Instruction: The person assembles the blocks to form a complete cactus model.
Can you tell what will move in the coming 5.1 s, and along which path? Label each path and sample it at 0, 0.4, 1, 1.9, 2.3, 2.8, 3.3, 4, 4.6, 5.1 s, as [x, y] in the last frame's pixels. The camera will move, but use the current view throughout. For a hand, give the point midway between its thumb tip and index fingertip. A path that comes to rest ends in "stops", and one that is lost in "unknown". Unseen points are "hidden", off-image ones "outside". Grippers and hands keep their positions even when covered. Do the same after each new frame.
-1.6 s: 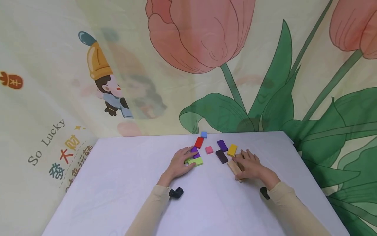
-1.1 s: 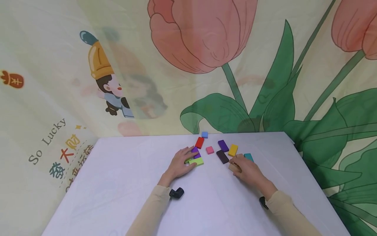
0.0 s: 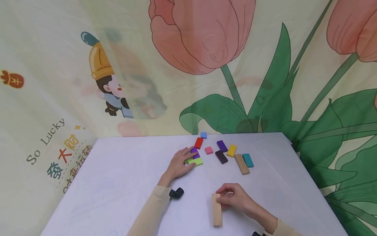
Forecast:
light wooden plank block: [217, 210] [214, 221] [216, 224] stops
darker wooden plank block: [242, 164] [242, 164] [242, 164] [242, 164] [242, 164] [240, 161] [240, 169] [219, 187] [216, 195] [215, 199]
right hand: [215, 197] [212, 211] [215, 214] [213, 222] [227, 182] [242, 164] [240, 163] [218, 180] [214, 188] [213, 192]

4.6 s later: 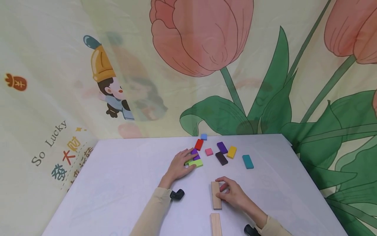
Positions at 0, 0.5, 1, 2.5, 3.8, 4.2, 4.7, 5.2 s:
right hand: [214, 189] [213, 192] [213, 194] [213, 194] [207, 203] stops

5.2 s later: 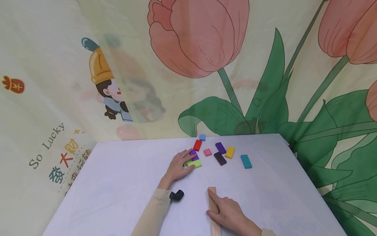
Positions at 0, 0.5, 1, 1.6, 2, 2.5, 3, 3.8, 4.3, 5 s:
small pink square block: [207, 152] [207, 152] [207, 152] [207, 152] [207, 152] [207, 152] [208, 153] [212, 176] [211, 182] [211, 183]
right hand: [206, 204] [205, 203] [205, 202] [206, 201] [212, 179] [209, 153] [207, 153] [212, 174] [210, 180] [210, 181]

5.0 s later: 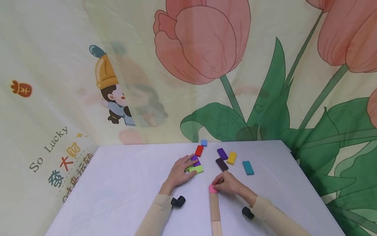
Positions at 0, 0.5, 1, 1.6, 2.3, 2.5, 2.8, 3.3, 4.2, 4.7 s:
teal rectangular block: [248, 168] [248, 168] [247, 165] [247, 165] [230, 164] [223, 165] [217, 166] [213, 173] [212, 177] [212, 177]
right hand: [212, 187] [225, 171] [246, 164] [247, 163] [229, 161] [223, 161] [218, 162] [213, 168] [212, 172] [212, 173]

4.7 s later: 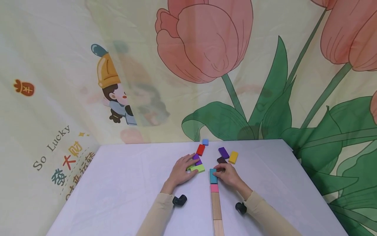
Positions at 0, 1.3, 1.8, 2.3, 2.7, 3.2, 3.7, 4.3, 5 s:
dark brown rectangular block: [221, 161] [221, 161] [221, 161] [221, 161] [222, 163] [222, 163] [219, 161] [213, 164] [212, 164]
right hand: [213, 172] [213, 173] [213, 173] [214, 172] [224, 164] [224, 164] [220, 158] [214, 161] [213, 162]

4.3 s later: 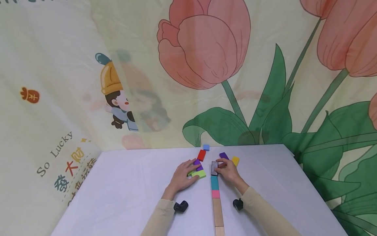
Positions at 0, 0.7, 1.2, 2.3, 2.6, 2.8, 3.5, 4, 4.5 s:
small blue square block: [206, 147] [206, 147] [206, 147] [206, 147] [206, 147] [206, 147] [209, 150] [211, 157] [212, 160]
right hand: [215, 166] [214, 167] [214, 168] [213, 151] [209, 147] [207, 147] [211, 149] [212, 155] [213, 159]

